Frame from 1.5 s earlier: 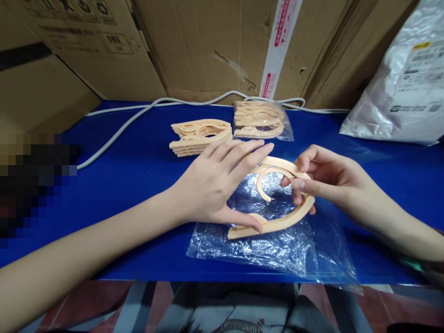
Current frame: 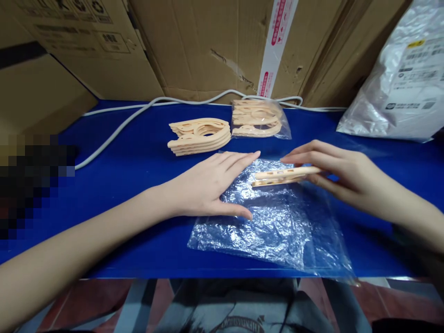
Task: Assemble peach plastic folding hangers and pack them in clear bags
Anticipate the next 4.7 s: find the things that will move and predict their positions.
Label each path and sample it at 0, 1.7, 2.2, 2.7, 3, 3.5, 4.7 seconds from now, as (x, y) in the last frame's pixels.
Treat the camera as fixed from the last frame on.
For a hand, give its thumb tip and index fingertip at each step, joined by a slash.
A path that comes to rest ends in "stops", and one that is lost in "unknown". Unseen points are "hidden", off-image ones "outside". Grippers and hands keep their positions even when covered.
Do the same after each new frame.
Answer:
clear plastic bag: (267, 217) (272, 199) (272, 199) (273, 199) (272, 200) (273, 201) (270, 196)
peach folding hanger: (288, 175) hidden (313, 169) (312, 168) (295, 175) (281, 176) (245, 170)
left hand: (254, 219)/(259, 154) (247, 199)/(251, 161) (248, 200)/(251, 160) unknown

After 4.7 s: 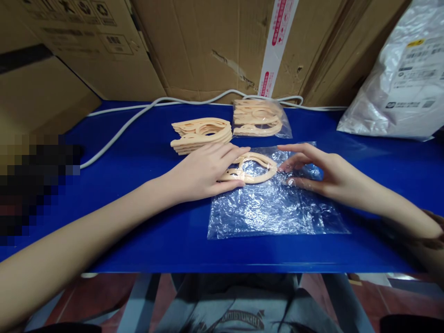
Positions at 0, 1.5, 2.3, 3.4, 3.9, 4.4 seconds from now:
clear plastic bag: (271, 194) (274, 196) (273, 195) (281, 190) stops
left hand: (245, 182)/(247, 151) (245, 183)/(250, 152) (244, 181)/(250, 152) (245, 170)/(250, 147) (220, 139)/(205, 121) (221, 144)/(201, 117)
right hand: (288, 179)/(276, 149) (283, 173)/(269, 152) (282, 176)/(270, 162) (292, 165)/(281, 162) (311, 155)/(296, 152) (315, 145)/(302, 147)

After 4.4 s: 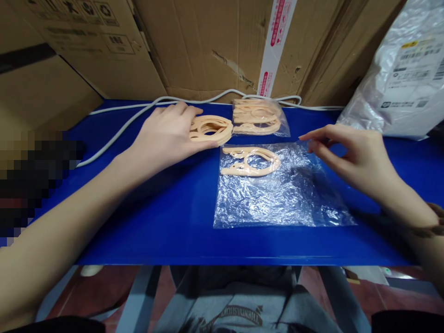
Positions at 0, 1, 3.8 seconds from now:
peach folding hanger: (203, 130) (264, 163) (358, 166)
left hand: (221, 142)/(201, 115) (250, 184)/(252, 136) (243, 177)/(236, 177)
right hand: (311, 143)/(299, 144) (295, 156)/(311, 153) (355, 184)/(348, 137)

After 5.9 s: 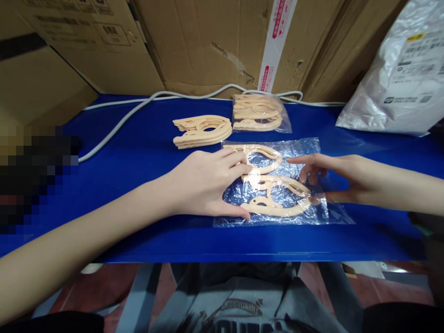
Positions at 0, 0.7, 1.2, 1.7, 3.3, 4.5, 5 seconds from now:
peach folding hanger: (274, 196) (257, 193) (253, 192) stops
peach folding hanger: (202, 128) (202, 128) (202, 128) (203, 126) (355, 129) hidden (330, 168)
left hand: (251, 214)/(250, 170) (250, 212)/(249, 169) (236, 153)/(240, 128) (208, 134)/(201, 110) (223, 146)/(229, 144) (223, 147)/(228, 149) (222, 148)/(228, 149)
right hand: (312, 198)/(284, 163) (296, 193)/(275, 159) (294, 193)/(273, 156) (298, 181)/(278, 152) (354, 154)/(353, 98) unknown

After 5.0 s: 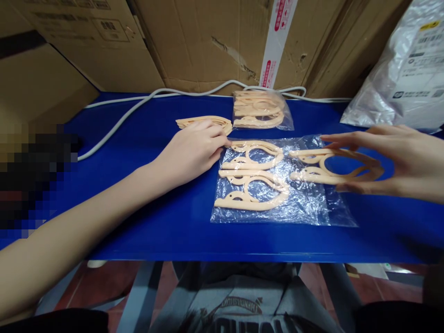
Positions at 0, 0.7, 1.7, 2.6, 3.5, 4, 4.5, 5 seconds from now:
peach folding hanger: (333, 166) (287, 162) (256, 153) stops
peach folding hanger: (208, 122) (208, 122) (208, 122) (208, 122) (207, 126) (204, 128) (233, 120) (260, 160)
left hand: (222, 146)/(228, 146) (222, 146)/(229, 146) (219, 146)/(230, 132) (214, 167)/(210, 168) (216, 133)/(206, 125) (210, 138)/(197, 118) (239, 145)/(222, 89) (261, 185)/(261, 133)
right hand: (338, 182)/(318, 144) (302, 179)/(288, 139) (279, 167)/(273, 134) (282, 158)/(272, 133) (280, 162)/(275, 135) (307, 139)/(291, 134) (317, 131)/(307, 122) (296, 159)/(289, 135)

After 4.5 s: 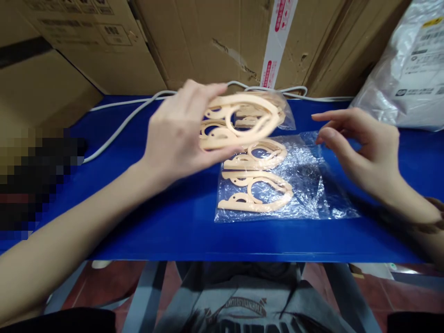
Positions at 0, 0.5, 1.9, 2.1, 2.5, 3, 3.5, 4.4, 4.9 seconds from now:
peach folding hanger: (236, 120) (263, 160) (350, 149) (362, 162) (326, 181) (301, 188) (280, 190) (262, 190) hidden
left hand: (241, 146)/(224, 90) (264, 185)/(263, 133) (233, 206)/(262, 143) (223, 207)/(253, 158) (222, 203)/(253, 158) (225, 204)/(254, 158) (225, 203)/(253, 158) stops
right hand: (320, 130)/(309, 121) (299, 159)/(292, 134) (335, 170)/(325, 127) (355, 176)/(341, 145) (328, 193)/(306, 161) (313, 205)/(286, 164) (309, 205)/(286, 174) (304, 196)/(292, 182) unknown

